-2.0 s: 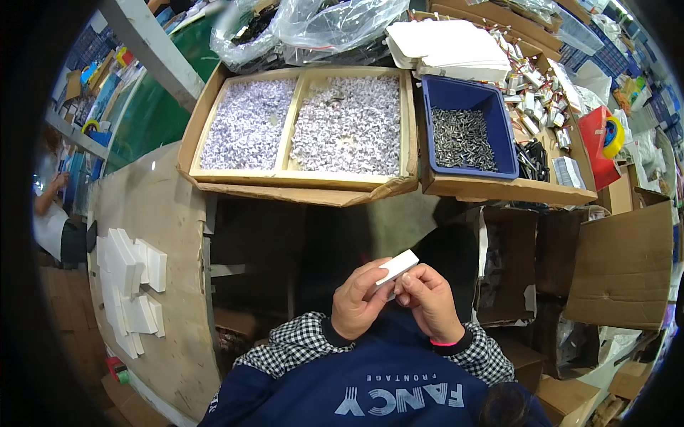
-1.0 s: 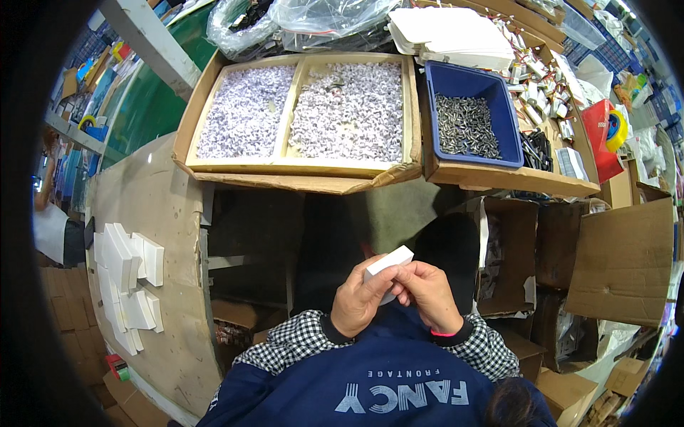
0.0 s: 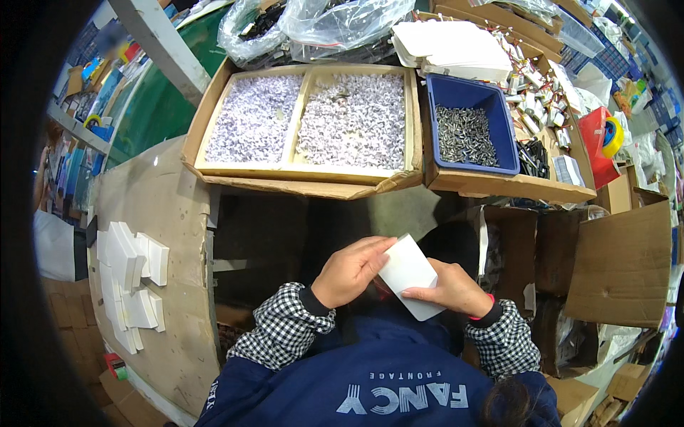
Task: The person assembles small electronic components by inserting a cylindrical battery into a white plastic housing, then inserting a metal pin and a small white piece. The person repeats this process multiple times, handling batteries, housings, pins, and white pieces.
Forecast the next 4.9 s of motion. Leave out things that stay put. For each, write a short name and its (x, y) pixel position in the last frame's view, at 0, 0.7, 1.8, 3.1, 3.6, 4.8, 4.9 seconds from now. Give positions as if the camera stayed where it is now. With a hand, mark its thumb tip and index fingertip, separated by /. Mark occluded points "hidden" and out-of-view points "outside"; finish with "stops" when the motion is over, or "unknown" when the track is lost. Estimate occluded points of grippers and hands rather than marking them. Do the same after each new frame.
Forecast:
small white cardboard box: (411, 278) (413, 293) (404, 277) (411, 294) (410, 289) (403, 280) (402, 280)
small folded paper leaflet: (568, 171) (568, 171) (572, 171) (426, 289) hidden hidden hidden
left hand: (391, 271)/(393, 239) (409, 325)/(411, 270) (407, 322)/(404, 250) (404, 334)/(430, 268) (400, 328)/(427, 270) (396, 323)/(417, 261) (395, 322)/(416, 261)
right hand: (405, 294)/(414, 269) (504, 230)/(495, 223) (584, 166)/(581, 161) (462, 272)/(450, 258) (535, 152)/(543, 164) (535, 138)/(533, 130) (531, 129)/(531, 124)

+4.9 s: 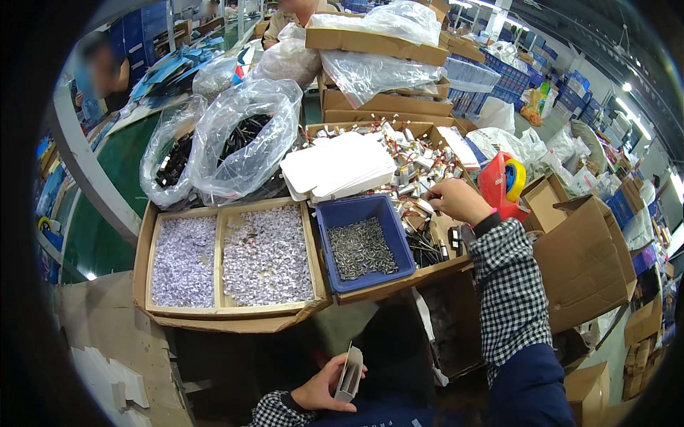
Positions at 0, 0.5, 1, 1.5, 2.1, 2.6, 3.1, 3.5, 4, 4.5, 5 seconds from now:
small white cardboard box: (349, 375) (347, 372) (334, 364) (340, 371) (340, 381) (339, 391) (339, 386) (328, 380) (327, 369) (325, 371) (298, 382)
small black-handled screwdriver: hidden hidden (447, 209) (360, 353) (326, 375) (336, 396) (337, 395) (327, 390) hidden hidden hidden
small silver battery with wires: hidden hidden (426, 223) (345, 366) (342, 383) (344, 400) hidden hidden hidden hidden hidden
left hand: (355, 409)/(357, 355) (354, 407)/(356, 352) (348, 404)/(337, 344) (361, 403)/(333, 346) (362, 407)/(330, 352) (362, 411)/(335, 362) (354, 420)/(342, 358) (344, 417)/(334, 356) (343, 410)/(332, 346) (343, 409)/(328, 350) (319, 419)/(303, 357)
right hand: (432, 207)/(432, 201) (419, 212)/(426, 203) (427, 224)/(427, 211) (341, 370)/(336, 353) (342, 375)/(330, 368) (347, 403)/(336, 395) (357, 301)/(357, 291) (360, 251)/(357, 242) (348, 304)/(350, 293) (302, 322)/(298, 314) (274, 263)/(268, 256)

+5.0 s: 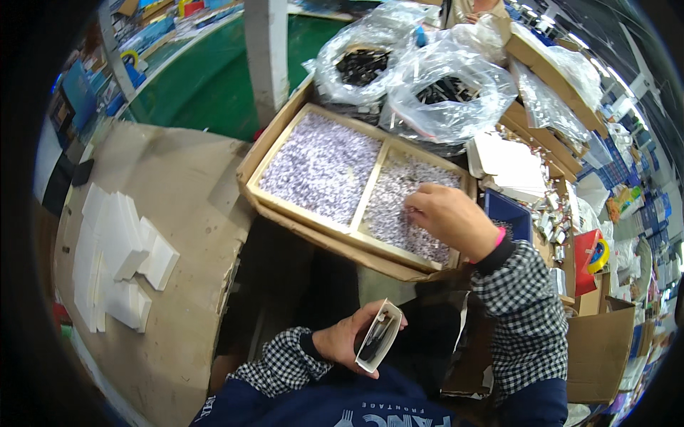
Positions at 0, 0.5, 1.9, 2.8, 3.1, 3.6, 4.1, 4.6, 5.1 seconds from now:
small white cardboard box: (378, 336) (362, 339) (352, 304) (380, 329) (382, 350) (390, 366) (375, 363) stops
left hand: (376, 379)/(398, 314) (363, 372)/(382, 303) (356, 353)/(360, 275) (375, 377)/(401, 307) (373, 374)/(404, 339) (390, 370)/(398, 342) (373, 343)/(384, 342) (378, 353)/(385, 342) (369, 359)/(372, 341)
right hand: (417, 215)/(413, 205) (429, 212)/(425, 208) (359, 168)/(358, 167) (402, 322)/(403, 304) (402, 336)/(404, 330) (408, 354)/(410, 349) (402, 360)/(403, 352) (400, 368)/(401, 365) (399, 372)/(405, 357)

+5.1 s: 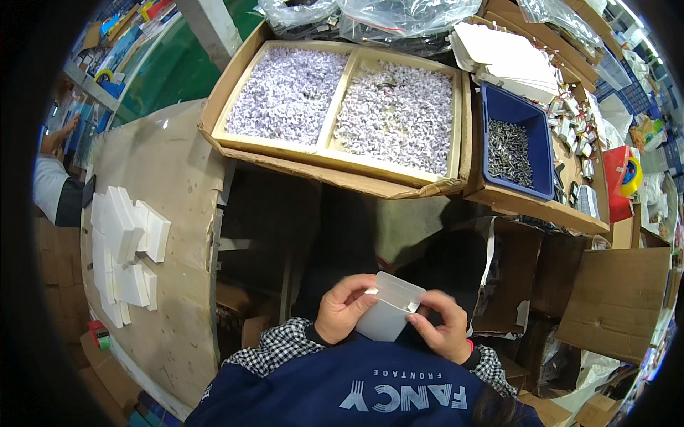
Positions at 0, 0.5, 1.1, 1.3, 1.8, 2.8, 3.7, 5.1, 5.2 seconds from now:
small white cardboard box: (387, 310) (388, 313) (390, 316) (392, 317) (399, 319) (392, 324) (392, 320) (377, 298) (377, 299)
left hand: (375, 302)/(376, 280) (381, 296)/(395, 273) (393, 306)/(404, 285) (392, 307)/(403, 284) (408, 327)/(404, 270) (390, 313)/(400, 302) (391, 313)/(393, 305) (369, 284)/(368, 276) (369, 283)/(369, 276)
right hand: (411, 315)/(416, 298) (409, 318)/(406, 299) (417, 312)/(414, 294) (416, 315)/(413, 296) (421, 311)/(419, 300) (412, 323)/(410, 308) (411, 314)/(412, 306) (637, 210)/(629, 210) (628, 218)/(621, 216)

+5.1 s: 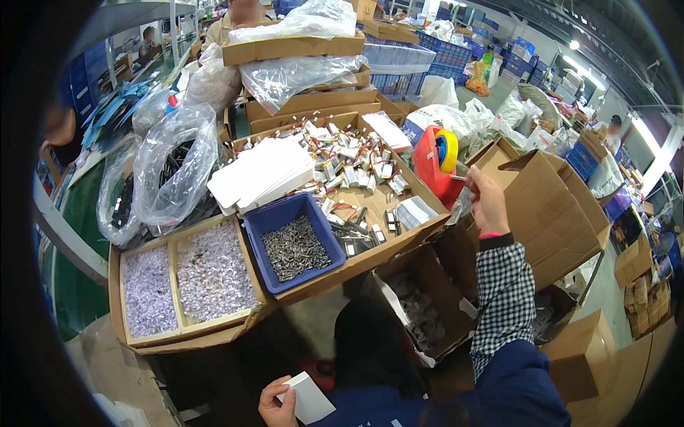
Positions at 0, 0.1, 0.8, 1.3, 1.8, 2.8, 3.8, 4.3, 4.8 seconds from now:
small white cardboard box: (307, 398) (307, 399) (307, 398) (311, 399) (303, 394) (306, 391) (311, 394) (307, 397) (275, 397)
strip of clear tape: (460, 178) (460, 181) (459, 185) (453, 186) (425, 246) (313, 388) hidden hidden hidden
left hand: (293, 392)/(287, 387) (293, 392)/(288, 387) (305, 403)/(288, 384) (307, 403)/(289, 385) (302, 398)/(282, 381) (318, 400)/(293, 384) (320, 405)/(304, 387) (311, 395)/(301, 384) (250, 416)/(261, 377)
right hand: (473, 167)/(467, 174) (471, 180)/(464, 185) (462, 188)/(455, 190) (454, 185)/(446, 188) (435, 248)/(430, 250) (312, 384)/(314, 353) (313, 396)/(316, 390) (318, 408)/(320, 395) (305, 402)/(308, 388)

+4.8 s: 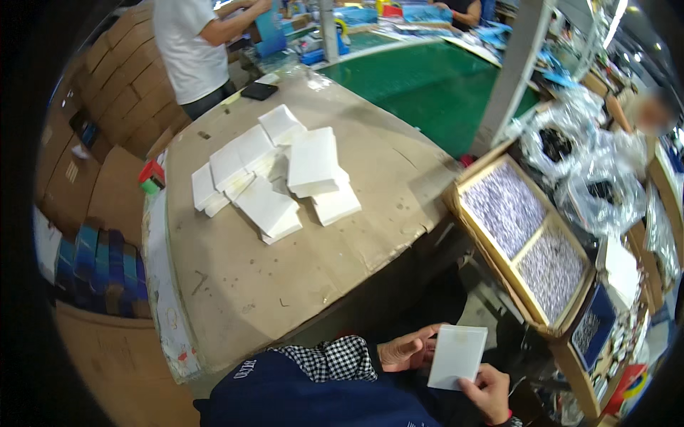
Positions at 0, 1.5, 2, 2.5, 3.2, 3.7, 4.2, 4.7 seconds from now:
small white cardboard box: (457, 358) (323, 161) stops
flat white box blank: hidden hidden (610, 254) (619, 260) (603, 263) (643, 273) (546, 413) (513, 419)
left hand: (424, 339)/(452, 330) (437, 340)/(441, 342) (453, 351)/(455, 350) (451, 352)/(455, 351) (447, 342)/(450, 340) (478, 363)/(483, 359) outside/(553, 383) outside/(517, 396)
right hand: (456, 382)/(464, 377) (597, 332)/(594, 329) (598, 269)/(612, 259) (599, 262)/(603, 271) (599, 294)/(608, 249) (628, 310)/(653, 261) outside/(558, 392) outside/(528, 396)

